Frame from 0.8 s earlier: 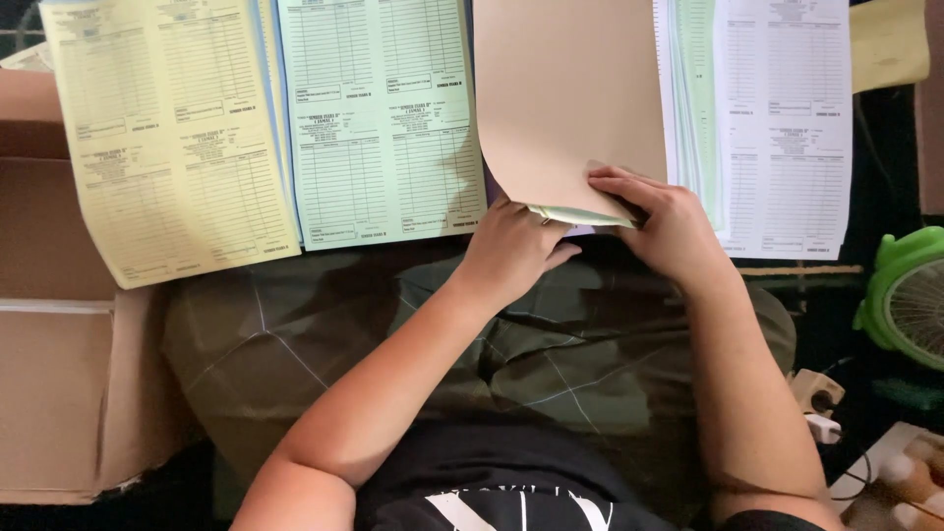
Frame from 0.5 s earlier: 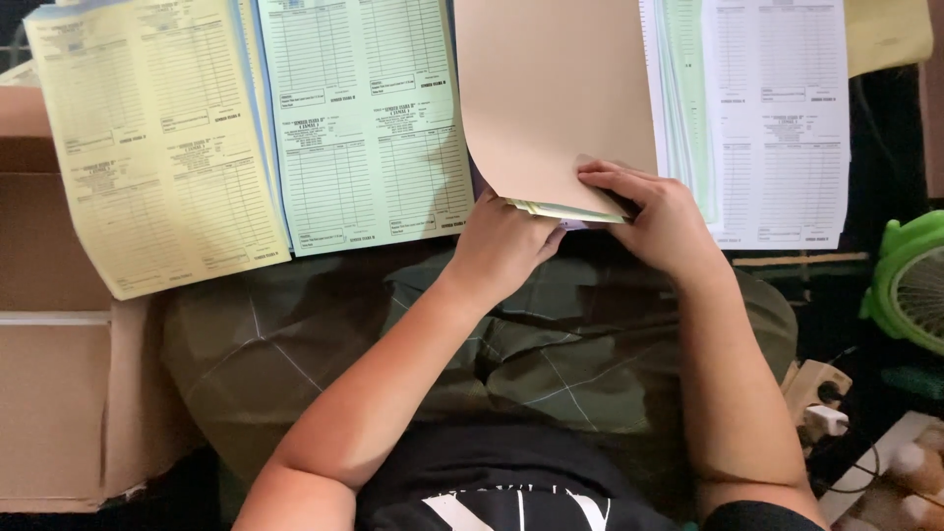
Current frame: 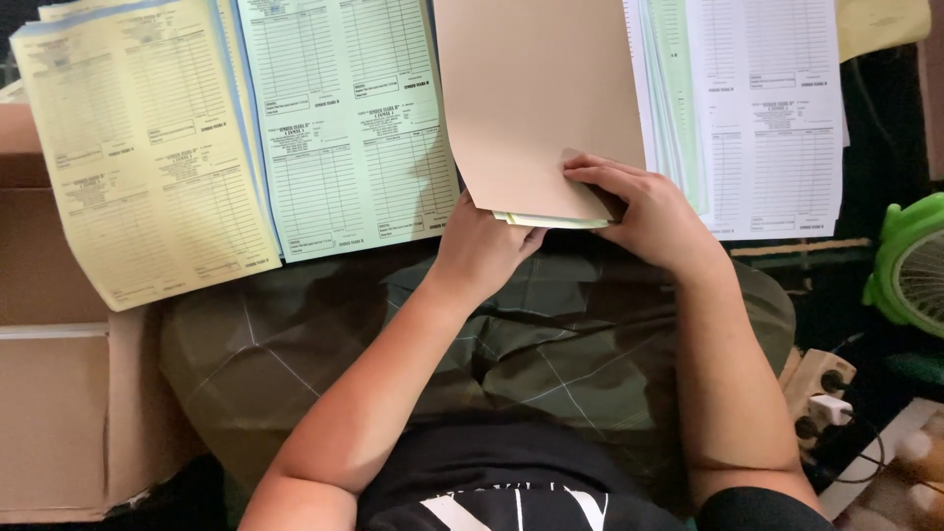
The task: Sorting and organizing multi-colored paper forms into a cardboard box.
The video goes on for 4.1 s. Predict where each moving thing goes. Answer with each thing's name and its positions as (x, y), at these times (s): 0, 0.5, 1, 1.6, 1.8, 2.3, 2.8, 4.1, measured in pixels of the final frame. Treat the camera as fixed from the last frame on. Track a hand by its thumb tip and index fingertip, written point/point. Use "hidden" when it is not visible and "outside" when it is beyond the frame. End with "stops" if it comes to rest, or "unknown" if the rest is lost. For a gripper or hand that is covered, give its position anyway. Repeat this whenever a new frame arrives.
stack of colored forms with brown cover: (558, 103) (556, 104) (555, 96) (472, 22) (306, 69) (321, 97) (291, 121) (114, 138)
left hand: (544, 211)/(533, 218) (553, 221)/(539, 213) (542, 212)/(540, 214) (350, 270)/(328, 221) (331, 254)/(320, 232) (317, 239)/(307, 222) (288, 245)/(290, 253) (169, 294)/(155, 282)
right hand: (601, 229)/(570, 180) (598, 232)/(569, 180) (567, 225)/(555, 176) (499, 98)/(503, 100) (386, 159)/(350, 138) (389, 218)/(360, 198) (379, 239)/(347, 207) (211, 230)/(197, 223)

